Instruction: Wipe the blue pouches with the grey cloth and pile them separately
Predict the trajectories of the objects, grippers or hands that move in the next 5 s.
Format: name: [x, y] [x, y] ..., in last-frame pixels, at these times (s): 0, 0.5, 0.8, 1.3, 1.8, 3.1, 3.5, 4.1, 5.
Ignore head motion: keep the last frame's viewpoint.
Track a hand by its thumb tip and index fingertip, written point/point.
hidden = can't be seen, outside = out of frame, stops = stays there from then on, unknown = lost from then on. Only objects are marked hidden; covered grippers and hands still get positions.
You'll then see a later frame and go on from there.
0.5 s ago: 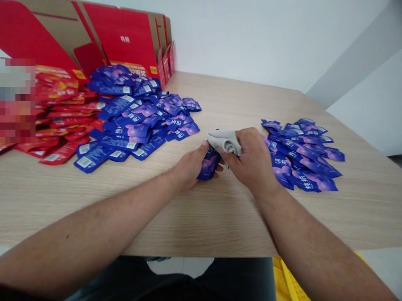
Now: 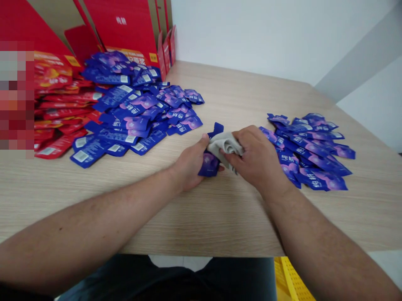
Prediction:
grey cloth: [225, 147] [208, 169] [232, 141] [211, 173] [226, 144] [236, 141] [248, 132] [223, 154] [239, 135]
blue pouch: [210, 158] [208, 145] [212, 160] [206, 149] [211, 160] [207, 150] [212, 156] [213, 163] [218, 165]
left hand: [207, 135]/[221, 140] [202, 134]/[219, 137] [209, 137]/[223, 145] [200, 132]/[217, 136] [208, 138]/[222, 143] [207, 136]/[215, 138] [216, 143]/[218, 143] [211, 141]/[218, 142] [216, 145]/[222, 148]
right hand: [227, 151]/[224, 144] [216, 174]/[207, 167] [231, 146]/[231, 139] [216, 177]/[208, 171] [226, 152]/[223, 145] [229, 147]/[231, 138] [239, 137]/[242, 130] [225, 158]/[222, 151] [233, 142]/[235, 137]

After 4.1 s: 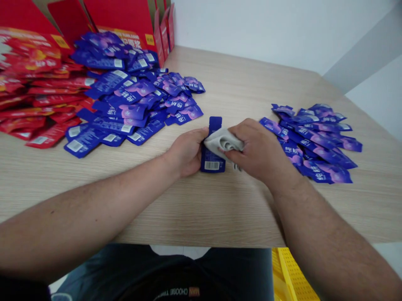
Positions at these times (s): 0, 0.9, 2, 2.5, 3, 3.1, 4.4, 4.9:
grey cloth: [224, 145] [241, 124] [248, 123] [236, 130] [233, 132] [232, 133] [226, 137] [218, 135]
blue pouch: [213, 154] [218, 155] [217, 158] [201, 105] [151, 54] [148, 59] hidden hidden
left hand: [212, 130]/[218, 132] [216, 135]/[223, 138] [222, 133]/[225, 143] [204, 86]/[195, 110] [148, 40]/[148, 44] [147, 49]/[147, 53] [176, 130]/[184, 135] [264, 139]/[269, 139]
right hand: [226, 149]/[223, 142] [235, 132]/[237, 127] [242, 124]/[246, 121] [234, 131]/[235, 127] [230, 134]/[232, 129] [229, 135]/[231, 132] [223, 142]/[223, 137] [212, 143]/[209, 133]

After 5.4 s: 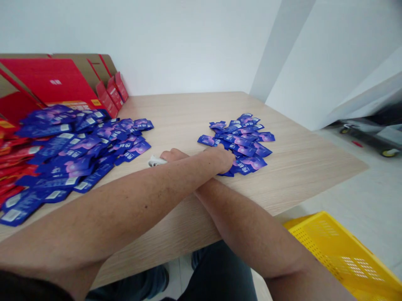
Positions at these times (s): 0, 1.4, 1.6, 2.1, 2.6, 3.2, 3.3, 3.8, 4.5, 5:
grey cloth: [156, 161] [167, 172] [169, 165] [178, 151] [151, 180] [152, 178] [160, 160] [161, 159] [154, 173] [162, 161]
blue pouch: [230, 171] [150, 145] [139, 161] [145, 171] [149, 171] [150, 173] [152, 180] [152, 180] [147, 171] [151, 177]
left hand: [224, 168]/[231, 167] [142, 148]/[143, 145] [130, 158]/[143, 153] [134, 160]/[154, 158] [146, 164]/[156, 164] [145, 164]/[156, 164] [145, 165]/[158, 164] [146, 164]/[156, 165] [138, 160]/[150, 157] [144, 163]/[156, 163]
right hand: [159, 169]/[161, 164] [162, 170]/[164, 166] [165, 165]/[169, 164] [172, 152]/[177, 150] [157, 183]/[145, 178] [158, 178]/[149, 171] [162, 166]/[156, 158] [161, 167]/[156, 161] [157, 182]/[150, 175] [161, 165]/[161, 159]

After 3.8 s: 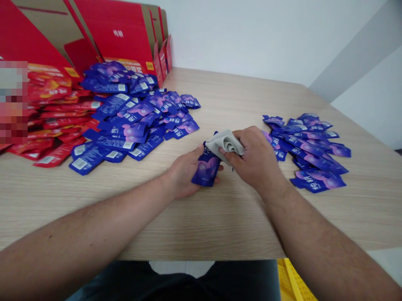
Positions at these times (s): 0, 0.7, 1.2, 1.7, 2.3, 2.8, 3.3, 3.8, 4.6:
grey cloth: [225, 145] [213, 159] [225, 147] [222, 147] [204, 175] [236, 137] [236, 138] [218, 153] [214, 159]
blue pouch: [207, 166] [201, 153] [206, 162] [206, 163] [201, 150] [209, 162] [201, 159] [208, 167] [206, 169]
left hand: [204, 146]/[216, 150] [195, 139]/[210, 140] [201, 145]/[216, 147] [202, 144]/[217, 147] [194, 140]/[212, 142] [204, 147]/[220, 153] [202, 149]/[213, 146] [206, 148]/[212, 150] [206, 147]/[215, 149]
right hand: [223, 155]/[219, 145] [214, 170]/[208, 160] [223, 152]/[223, 145] [221, 152]/[221, 144] [208, 180]/[201, 172] [230, 142]/[232, 137] [229, 143]/[231, 136] [218, 162]/[214, 154] [215, 166]/[212, 159]

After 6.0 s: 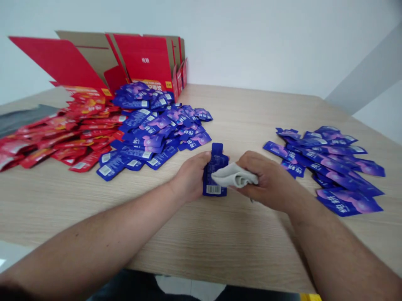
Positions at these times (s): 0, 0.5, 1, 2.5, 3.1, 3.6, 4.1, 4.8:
grey cloth: [234, 176] [234, 169] [231, 172] [234, 179] [234, 168] [248, 152] [232, 166] [235, 164]
blue pouch: [215, 173] [165, 90] hidden hidden hidden hidden hidden hidden
blue pouch: [276, 150] [276, 150] [276, 150] [266, 151] [216, 139] [222, 174] [220, 175] [218, 175]
left hand: [213, 155]/[223, 156] [165, 84]/[171, 85] [157, 118]/[162, 109] [269, 158]/[265, 145] [222, 136]/[226, 134] [219, 152]/[235, 167] unknown
right hand: [236, 182]/[231, 177] [233, 173]/[230, 170] [233, 179]/[224, 171] [227, 171]/[224, 157] [232, 170]/[233, 169] [244, 155]/[245, 149] [234, 172]/[229, 162] [236, 172]/[229, 162]

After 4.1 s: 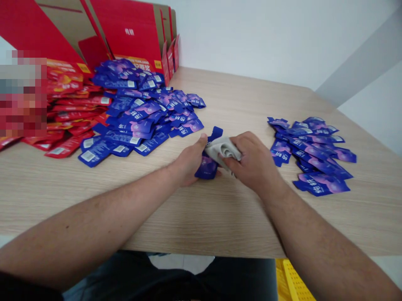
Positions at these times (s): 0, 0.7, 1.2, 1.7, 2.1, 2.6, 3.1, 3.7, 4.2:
grey cloth: [223, 151] [225, 150] [227, 149] [221, 153] [218, 156] [213, 168] [217, 160] [211, 177] [212, 175]
right hand: [224, 157]/[220, 147] [226, 158]/[220, 148] [226, 159]/[222, 152] [222, 161]/[217, 153] [219, 164]/[215, 156] [217, 173]/[211, 165] [217, 167]/[214, 158] [216, 181]/[209, 175] [217, 179]/[210, 172]

